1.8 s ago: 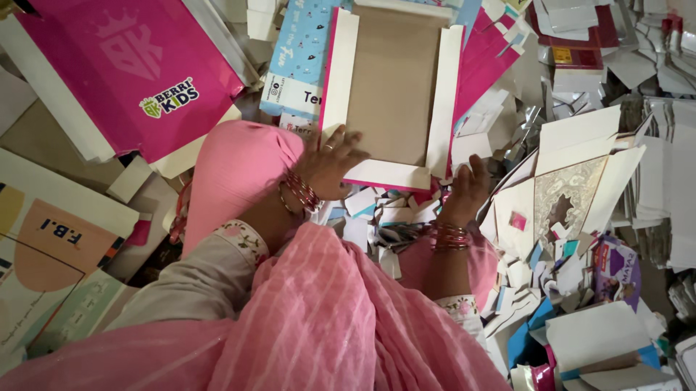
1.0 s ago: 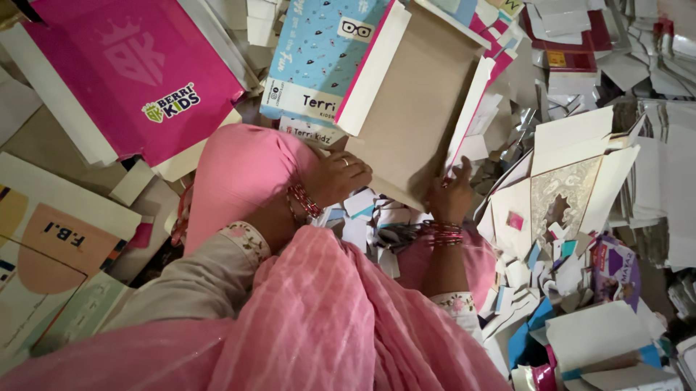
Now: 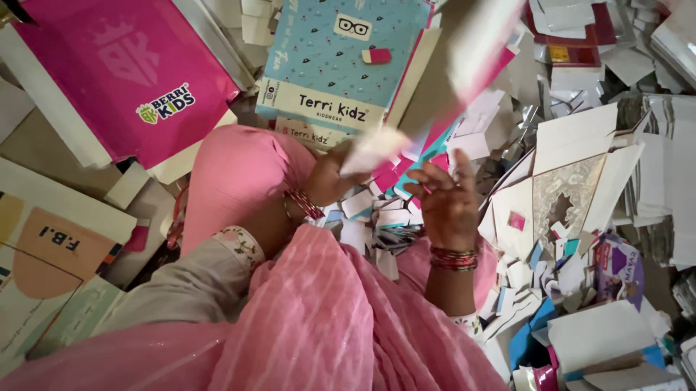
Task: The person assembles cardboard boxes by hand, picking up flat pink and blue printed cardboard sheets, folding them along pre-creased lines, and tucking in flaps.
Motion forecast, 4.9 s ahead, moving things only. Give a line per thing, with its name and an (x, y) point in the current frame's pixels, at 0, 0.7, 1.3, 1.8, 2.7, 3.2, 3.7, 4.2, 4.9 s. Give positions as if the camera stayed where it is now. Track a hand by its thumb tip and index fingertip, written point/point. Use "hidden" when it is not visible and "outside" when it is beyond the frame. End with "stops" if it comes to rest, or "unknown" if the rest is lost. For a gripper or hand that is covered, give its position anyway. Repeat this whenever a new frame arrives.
pink Berri Kids cardboard sheet: (440, 76) (376, 91) (390, 113) (396, 117) (402, 118) (400, 116) (403, 119) (407, 119) (399, 116)
left hand: (365, 184)/(369, 159) (357, 177)/(377, 181) (332, 143)/(336, 128) (319, 141)/(321, 127) (327, 132)/(326, 115) (342, 142)/(358, 112) (361, 163)/(387, 139) (361, 167)/(381, 144) (356, 175)/(381, 153)
right hand: (465, 206)/(465, 160) (428, 166)/(405, 166) (462, 170)/(462, 157) (445, 186)/(476, 151) (447, 186)/(486, 148) (442, 182)/(474, 141) (424, 177)/(443, 133) (451, 186)/(463, 154) (407, 155)/(437, 114)

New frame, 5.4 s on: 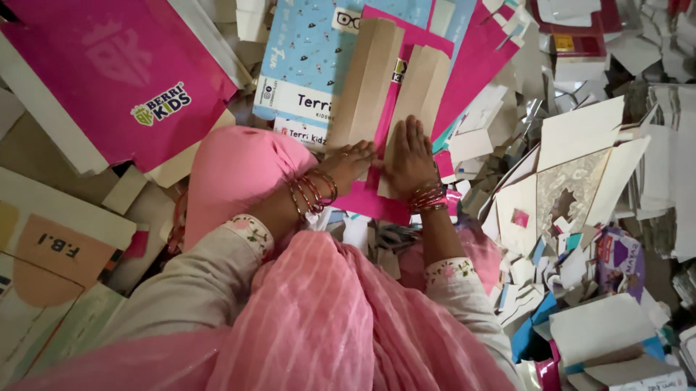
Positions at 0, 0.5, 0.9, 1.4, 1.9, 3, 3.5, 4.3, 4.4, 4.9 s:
pink Berri Kids cardboard sheet: (391, 114) (400, 120) (388, 98) (406, 108) (431, 87) (355, 151) (321, 158) (54, 5) (72, 45) (84, 28)
left hand: (350, 179)/(377, 157) (330, 129)/(319, 101) (296, 113)/(304, 114) (361, 174)/(364, 171) (352, 168)/(356, 166) (193, 7)/(252, 10) (272, 56)/(273, 6) (94, 114)/(92, 116) (116, 118)/(114, 124) (147, 127)/(152, 124)
right hand: (376, 160)/(405, 120) (490, 172)/(457, 142) (423, 192)/(425, 175) (422, 180)/(428, 179) (429, 178)/(451, 163) (437, 218)/(437, 212) (419, 209)/(420, 202) (460, 161)/(459, 152) (454, 162)/(455, 154) (452, 167)/(448, 156)

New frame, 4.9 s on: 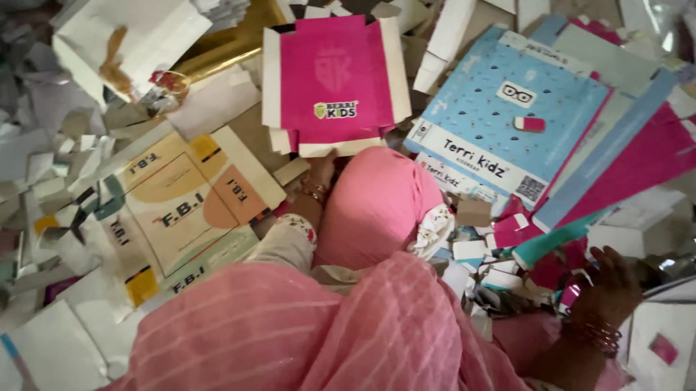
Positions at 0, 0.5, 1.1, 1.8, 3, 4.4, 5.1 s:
pink Berri Kids cardboard sheet: (335, 81) (332, 81) (357, 126) stops
blue Terri Kidz cardboard sheet: (503, 115) (503, 115) (503, 115) (503, 115) (554, 137) (546, 147) (549, 153)
left hand: (327, 152)/(329, 151) (295, 146)/(296, 144) (327, 170)/(317, 175) (484, 156)/(482, 140) (490, 181)/(490, 175) (469, 156)/(466, 146) (496, 192)/(498, 196)
right hand: (611, 261)/(606, 248) (595, 251)/(594, 243) (591, 251)/(590, 243) (537, 250)/(539, 245) (576, 249)/(571, 241) (568, 251)/(565, 248) (517, 235)/(510, 242)

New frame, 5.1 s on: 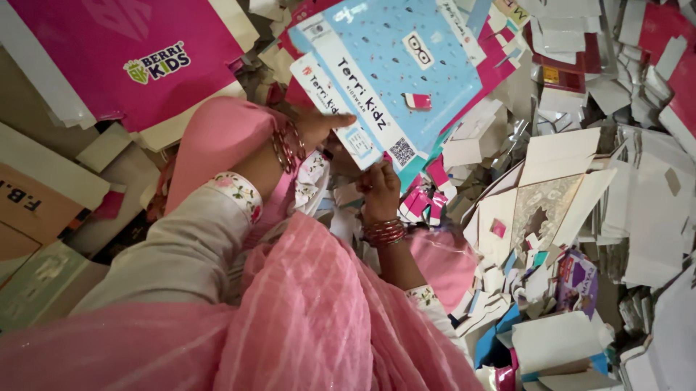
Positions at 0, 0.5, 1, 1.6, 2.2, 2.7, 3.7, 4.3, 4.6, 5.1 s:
blue Terri Kidz cardboard sheet: (397, 71) (401, 91) (403, 104) (439, 103) (450, 99) (452, 102) (459, 89) (429, 85) stops
left hand: (352, 120)/(355, 123) (341, 117)/(349, 115) (309, 68)/(352, 71) (345, 97)/(347, 99) (356, 119)/(361, 109) (358, 125)/(360, 119) (320, 86)/(345, 79) (348, 101)/(342, 112) (345, 94)/(345, 112) (352, 108)/(342, 125)
right hand: (376, 163)/(370, 172) (365, 173)/(371, 160) (357, 184)/(361, 170) (430, 166)/(417, 161) (394, 171)/(395, 161) (406, 175)/(404, 170) (425, 166)/(415, 153) (425, 164)/(419, 174) (430, 162)/(424, 167) (430, 165)/(430, 182)

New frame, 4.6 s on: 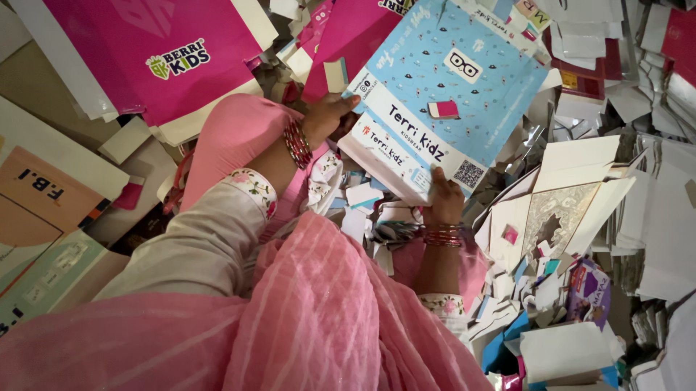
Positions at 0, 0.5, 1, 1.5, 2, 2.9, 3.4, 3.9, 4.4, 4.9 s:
blue Terri Kidz cardboard sheet: (444, 89) (443, 91) (443, 95) (443, 97) (455, 91) (451, 106) (450, 107) (460, 109) (475, 106) (469, 106)
left hand: (357, 98)/(356, 116) (363, 112)/(352, 129) (363, 159)/(356, 162) (362, 111)/(350, 133) (362, 157)/(342, 170) (364, 181)/(339, 189) (371, 164)/(359, 174) (379, 130)/(371, 135) (372, 156)/(384, 148) (345, 118)/(372, 111)
right hand: (439, 168)/(432, 173) (438, 171)/(437, 188) (461, 176)/(457, 180) (445, 174)/(448, 175) (458, 178)/(464, 173) (471, 186)/(469, 187) (479, 181)/(477, 179) (464, 186)/(457, 188) (446, 193)/(459, 190) (475, 206)/(479, 176)

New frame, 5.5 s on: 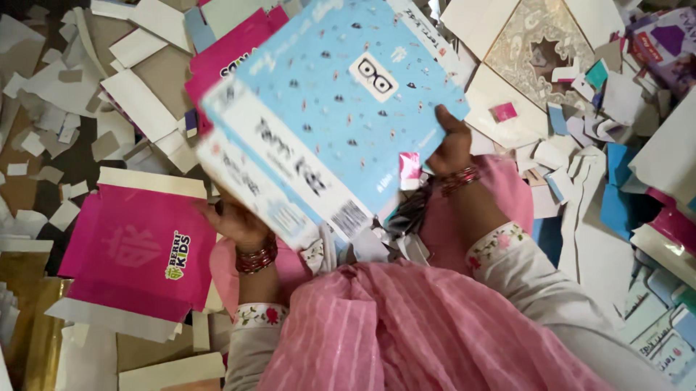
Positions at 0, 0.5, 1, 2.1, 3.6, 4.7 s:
blue Terri Kidz cardboard sheet: (339, 114) (293, 107) (300, 117) (293, 88) (298, 81) (279, 106)
left hand: (196, 200)/(216, 162) (273, 174)/(278, 165) (273, 180)/(271, 166) (263, 179)/(263, 166) (289, 180)/(294, 178) (210, 183)/(231, 164)
right hand: (441, 107)/(424, 97) (351, 168)/(352, 145) (407, 136)/(367, 136) (373, 144)/(378, 131) (345, 173)/(337, 168) (379, 143)/(369, 137)

